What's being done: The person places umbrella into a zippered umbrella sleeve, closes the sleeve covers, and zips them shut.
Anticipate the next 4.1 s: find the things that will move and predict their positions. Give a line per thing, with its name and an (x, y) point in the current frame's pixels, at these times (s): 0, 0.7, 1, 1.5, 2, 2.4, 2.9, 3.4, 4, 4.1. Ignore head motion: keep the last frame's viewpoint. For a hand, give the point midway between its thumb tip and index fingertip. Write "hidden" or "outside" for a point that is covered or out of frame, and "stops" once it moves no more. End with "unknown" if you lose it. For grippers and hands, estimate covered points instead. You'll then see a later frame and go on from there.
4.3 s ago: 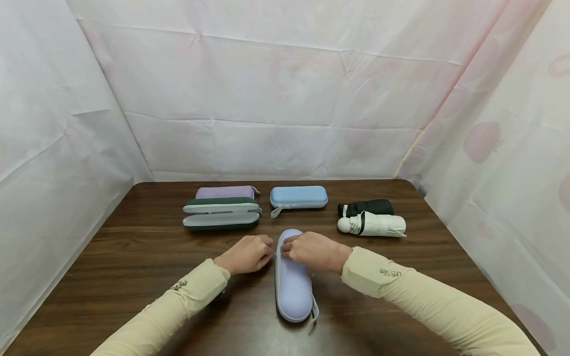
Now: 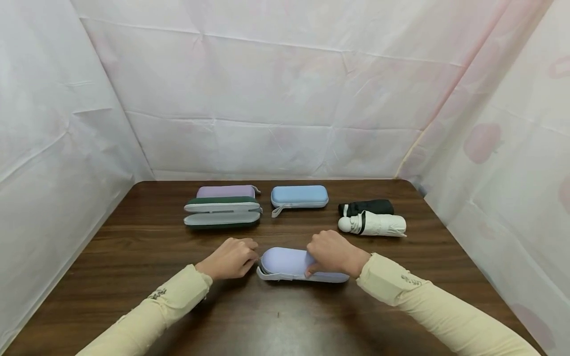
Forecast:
lavender oval zippered case: (304, 265) (305, 265) (305, 265) (304, 267) (305, 266) (307, 266) (305, 265) (306, 255) (302, 230) (303, 227)
left hand: (253, 262) (251, 275) (253, 277) (255, 280) (267, 288) (271, 284) (275, 267) (275, 257) (276, 233) (276, 230)
right hand: (312, 272) (310, 272) (308, 273) (309, 274) (309, 274) (311, 272) (329, 269) (328, 258) (325, 231) (325, 228)

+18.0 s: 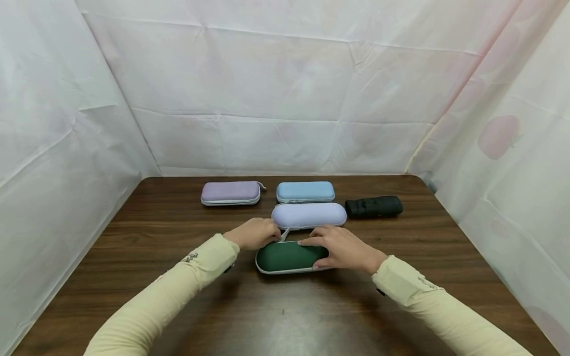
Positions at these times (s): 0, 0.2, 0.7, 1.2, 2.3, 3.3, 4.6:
dark green zippered case: (297, 257) (296, 257) (296, 257) (297, 257) (304, 256) (305, 253) (312, 259)
left hand: (277, 243) (275, 242) (270, 243) (266, 244) (265, 246) (259, 263) (277, 270)
right hand: (304, 259) (303, 258) (304, 258) (305, 258) (314, 257) (314, 255) (317, 261)

